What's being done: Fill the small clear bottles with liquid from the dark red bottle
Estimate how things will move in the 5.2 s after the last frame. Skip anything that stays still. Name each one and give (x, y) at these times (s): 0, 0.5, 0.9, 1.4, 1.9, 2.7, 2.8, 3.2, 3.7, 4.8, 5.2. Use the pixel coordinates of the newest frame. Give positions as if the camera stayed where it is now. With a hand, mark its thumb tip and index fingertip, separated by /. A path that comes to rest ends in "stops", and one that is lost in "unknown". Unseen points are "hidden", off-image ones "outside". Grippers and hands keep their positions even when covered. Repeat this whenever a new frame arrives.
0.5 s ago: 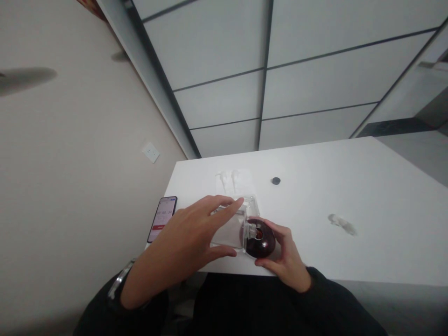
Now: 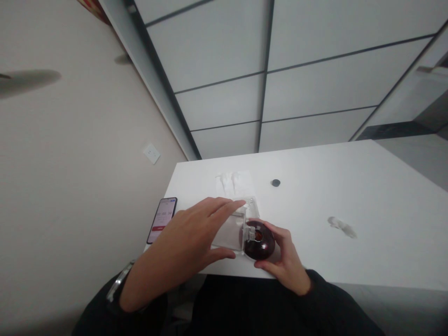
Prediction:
clear square glass bottle: (228, 231) (228, 230) (229, 230) (230, 230) (231, 231) (233, 231) (233, 231) (233, 232) (235, 231) stops
left hand: (229, 255)/(243, 205) (228, 255)/(233, 215) (229, 254)/(240, 211) (231, 254)/(240, 210) (230, 255)/(241, 212) (232, 251)/(243, 213) (232, 250)/(244, 213) (230, 252)/(243, 211) (230, 252)/(243, 211) stops

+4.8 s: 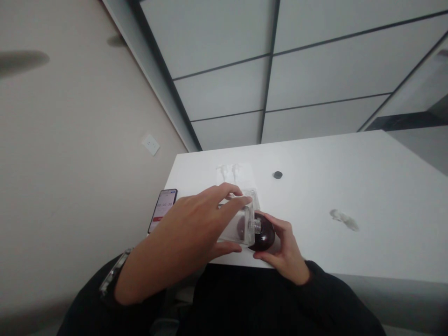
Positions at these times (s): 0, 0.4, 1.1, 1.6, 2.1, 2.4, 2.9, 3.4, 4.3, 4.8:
left hand: (232, 243)/(245, 202) (235, 242)/(247, 202) (237, 244)/(250, 204) (235, 242)/(248, 202) (235, 243)/(249, 205) (235, 244)/(248, 205) (231, 227)/(248, 207) stops

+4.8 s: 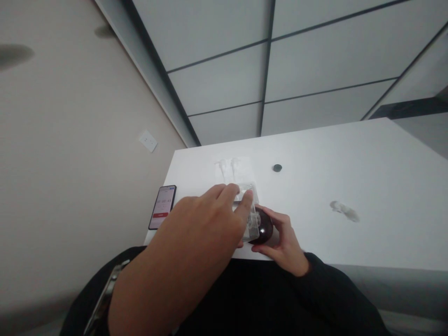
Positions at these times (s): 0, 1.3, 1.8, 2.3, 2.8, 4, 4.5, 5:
left hand: (228, 223)/(244, 202) (227, 222)/(247, 201) (228, 221)/(248, 202) (225, 218)/(246, 203) (225, 220)/(245, 207) (237, 222)/(254, 211) (244, 226)/(270, 207) (233, 221)/(256, 205)

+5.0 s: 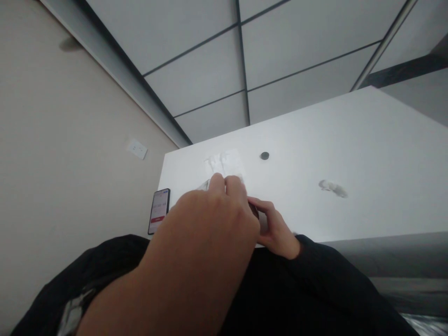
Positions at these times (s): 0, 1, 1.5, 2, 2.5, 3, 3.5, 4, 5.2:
clear square glass bottle: hidden hidden (204, 224) (200, 220) (204, 214) (205, 214) (213, 214) (221, 214) (231, 214)

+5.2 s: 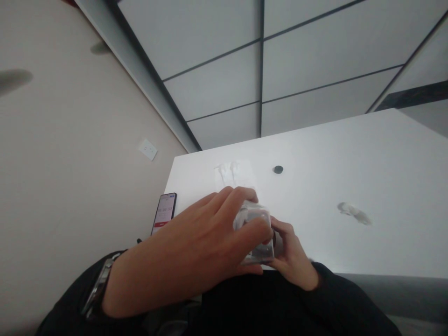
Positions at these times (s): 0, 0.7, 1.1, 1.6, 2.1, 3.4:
clear square glass bottle: (252, 234) (258, 235) (261, 235) (260, 237) (260, 237) (226, 233)
left hand: (264, 263)/(263, 238) (259, 261)/(271, 230) (264, 247)/(273, 227) (256, 240)/(270, 232) (256, 237)/(265, 239) (230, 261)/(224, 230)

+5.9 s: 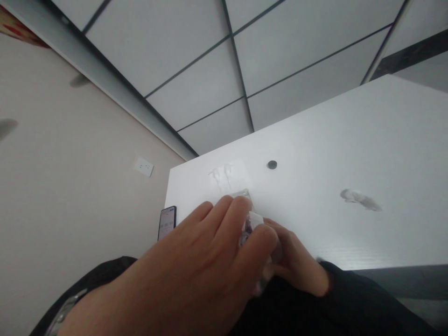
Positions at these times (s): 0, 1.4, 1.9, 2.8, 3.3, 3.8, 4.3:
clear square glass bottle: (253, 250) (219, 249) (231, 252) (246, 253) (239, 250) (213, 242) (219, 216)
left hand: (245, 257)/(256, 245) (227, 296)/(199, 211) (250, 294)/(244, 199) (273, 277)/(273, 205) (260, 287)/(259, 205) (222, 274)/(206, 218) (219, 226)/(209, 205)
right hand: (249, 270)/(248, 224) (249, 274)/(252, 222) (254, 275)/(254, 223) (251, 273)/(249, 224) (253, 273)/(253, 222) (254, 267)/(255, 222) (264, 252)/(269, 213)

